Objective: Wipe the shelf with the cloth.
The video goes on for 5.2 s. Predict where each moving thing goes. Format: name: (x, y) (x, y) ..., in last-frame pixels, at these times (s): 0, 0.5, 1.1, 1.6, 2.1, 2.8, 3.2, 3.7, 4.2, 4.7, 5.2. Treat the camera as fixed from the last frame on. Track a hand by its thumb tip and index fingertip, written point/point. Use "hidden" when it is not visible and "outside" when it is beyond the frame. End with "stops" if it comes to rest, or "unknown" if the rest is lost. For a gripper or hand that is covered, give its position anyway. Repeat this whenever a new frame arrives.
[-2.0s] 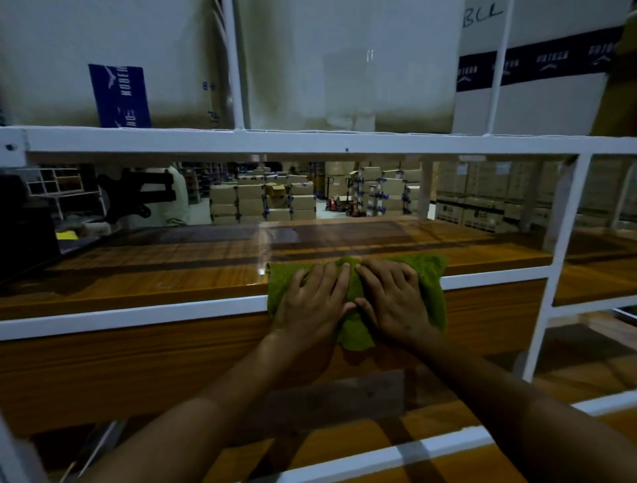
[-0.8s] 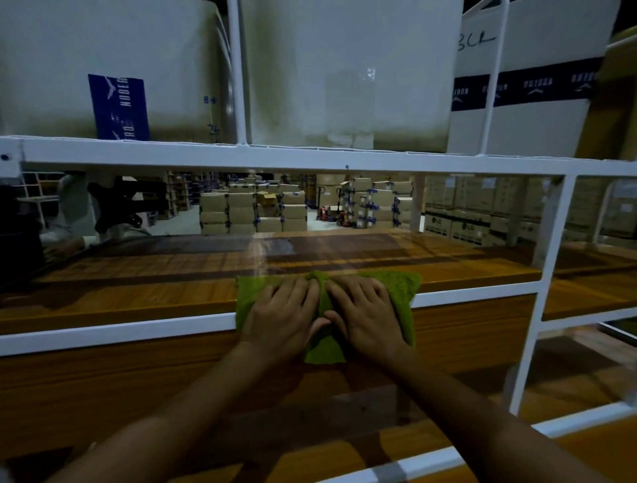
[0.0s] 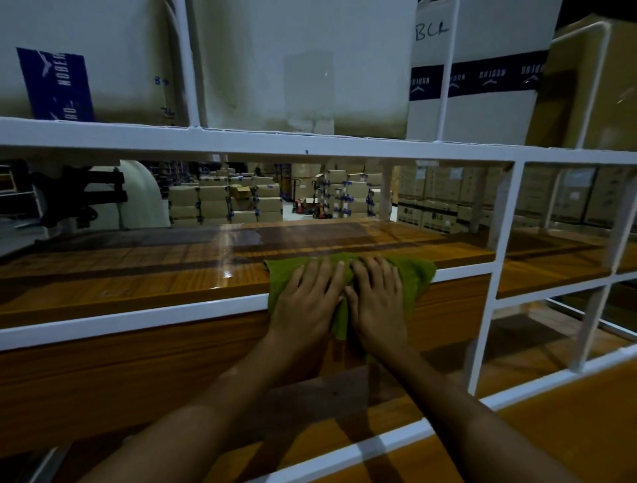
green cloth: (347, 284) (389, 287) (460, 278) (436, 263) (348, 288) (452, 269) (490, 263) (480, 240) (517, 177) (506, 208) (467, 265)
left hand: (333, 295)/(334, 264) (391, 275)/(377, 261) (458, 258)/(446, 252) (414, 295)/(429, 264) (331, 332)/(346, 301) (436, 302)/(456, 273) (476, 289)/(487, 261) (505, 254)/(502, 236) (520, 191)/(509, 170) (504, 230)/(504, 201) (486, 295)/(496, 267)
right hand: (350, 284)/(353, 264) (394, 263)/(391, 257) (466, 243)/(455, 249) (431, 279)/(457, 260) (345, 320)/(366, 289) (447, 292)/(470, 267) (492, 271)/(513, 253) (505, 245)/(499, 234) (519, 177)/(509, 177) (511, 212)/(506, 204) (498, 278)/(493, 264)

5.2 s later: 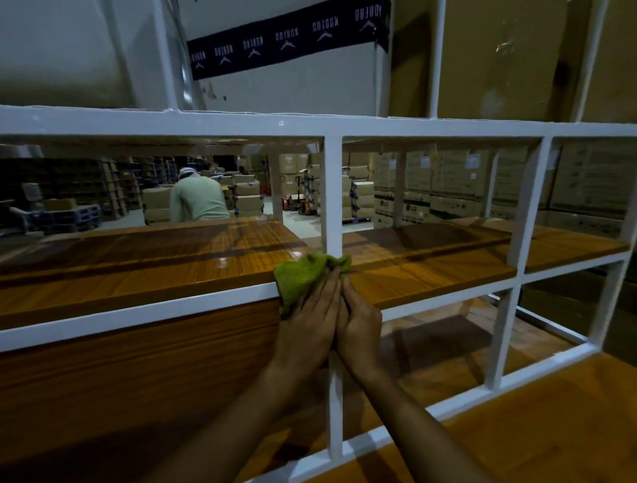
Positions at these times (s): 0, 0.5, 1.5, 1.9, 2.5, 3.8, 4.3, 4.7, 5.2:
green cloth: (304, 276) (307, 274) (311, 228) (351, 259) (357, 285) (411, 271) (363, 284) (400, 278) (460, 268)
left hand: (331, 314)/(337, 278) (328, 308)/(331, 264) (336, 255)/(334, 210) (362, 309)/(360, 266) (373, 310)/(370, 290) (424, 293)/(419, 284) (373, 310)/(372, 296) (415, 292)/(411, 283) (480, 283)/(475, 277)
right hand: (342, 292)/(338, 273) (328, 289)/(340, 259) (339, 238)/(333, 224) (393, 265)/(385, 244) (384, 309)/(372, 280) (423, 307)/(422, 281) (383, 325)/(377, 287) (417, 321)/(413, 280) (480, 309)/(475, 271)

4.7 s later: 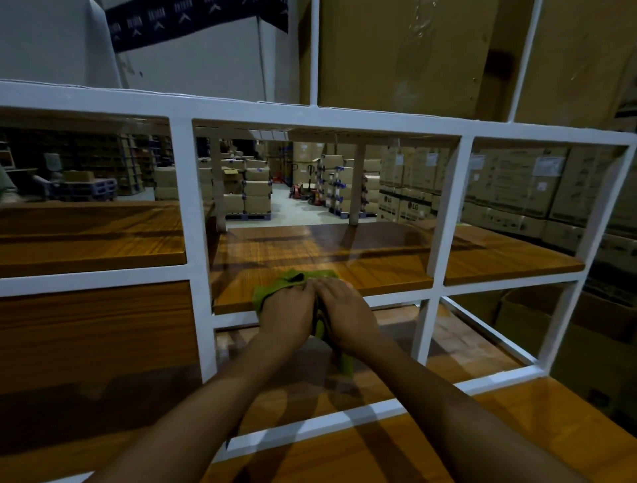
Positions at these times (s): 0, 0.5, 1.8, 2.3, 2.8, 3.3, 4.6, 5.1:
green cloth: (297, 278) (374, 273) (230, 305) (321, 301) (403, 292) (433, 287) (459, 181) (458, 177)
left hand: (307, 294)/(309, 284) (389, 291)/(388, 285) (228, 329)/(245, 292) (326, 318)/(334, 300) (449, 306)/(405, 311) (414, 297)/(415, 276) (451, 182)/(449, 181) (452, 172)/(448, 168)
right hand: (307, 325)/(312, 281) (389, 318)/(391, 278) (261, 324)/(258, 294) (346, 311)/(346, 291) (430, 297)/(419, 282) (461, 292)/(467, 295) (468, 186)/(458, 183) (468, 176)/(460, 176)

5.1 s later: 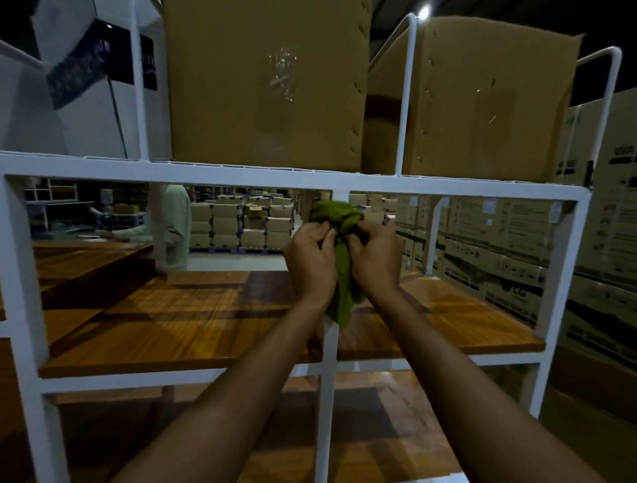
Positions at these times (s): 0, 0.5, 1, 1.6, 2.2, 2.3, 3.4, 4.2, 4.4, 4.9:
green cloth: (340, 234) (333, 336) (335, 309) (339, 222) (332, 310) (331, 319) (391, 328) (400, 361) (392, 370) (415, 361)
left hand: (330, 229)/(329, 224) (321, 332)/(326, 326) (323, 301)/(327, 294) (326, 229)/(325, 216) (323, 325)/(330, 315) (328, 337)/(328, 323) (389, 361)/(382, 324) (392, 336)/(402, 333) (394, 336)/(385, 338) (419, 345)/(407, 322)
right hand: (352, 234)/(344, 233) (342, 341)/(339, 338) (346, 307)/(338, 305) (348, 231)/(349, 218) (338, 325)/(334, 316) (333, 343)/(334, 329) (397, 372)/(405, 368) (411, 364)/(416, 359) (394, 338)/(396, 342) (420, 340)/(409, 328)

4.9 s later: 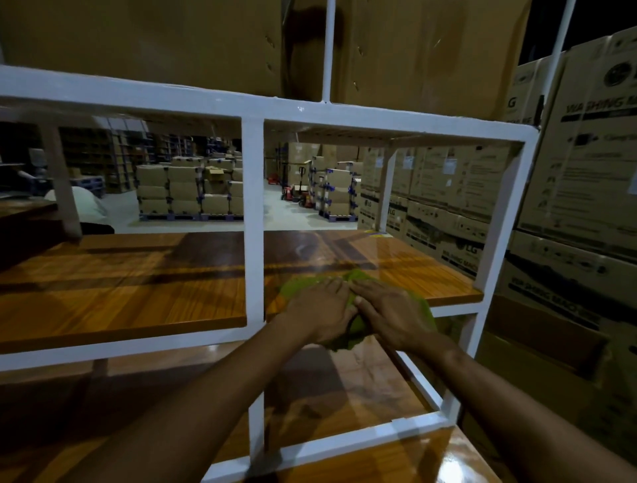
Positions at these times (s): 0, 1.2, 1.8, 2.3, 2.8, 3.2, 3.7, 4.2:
green cloth: (353, 319) (435, 308) (425, 303) (443, 277) (453, 282) (492, 235) (522, 154) (503, 209)
left hand: (356, 302)/(348, 279) (434, 286)/(422, 262) (422, 282)/(407, 262) (440, 316)/(436, 284) (483, 299)/(474, 287) (494, 240)/(498, 238) (518, 159)/(517, 157) (507, 214)/(500, 206)
right hand: (357, 296)/(350, 285) (430, 272)/(421, 269) (419, 276)/(408, 271) (455, 301)/(449, 280) (480, 301)/(509, 277) (502, 240)/(510, 219) (535, 159)/(535, 151) (518, 216)/(516, 209)

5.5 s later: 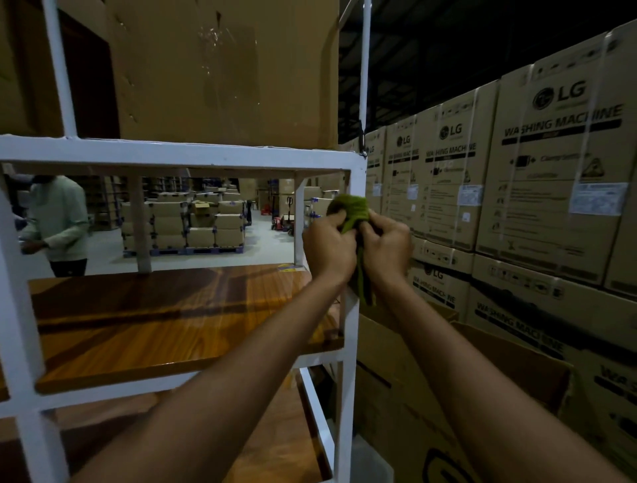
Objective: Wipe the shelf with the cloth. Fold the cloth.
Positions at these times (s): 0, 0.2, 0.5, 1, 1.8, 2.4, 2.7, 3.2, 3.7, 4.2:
green cloth: (352, 219) (358, 188) (352, 221) (347, 315) outside outside outside outside outside outside
left hand: (350, 223)/(354, 217) (352, 192)/(357, 186) (353, 229)/(346, 202) (345, 334)/(346, 306) outside outside outside outside outside outside
right hand: (365, 220)/(351, 221) (368, 186)/(354, 186) (366, 225)/(353, 216) (355, 333)/(360, 314) outside outside outside outside outside outside

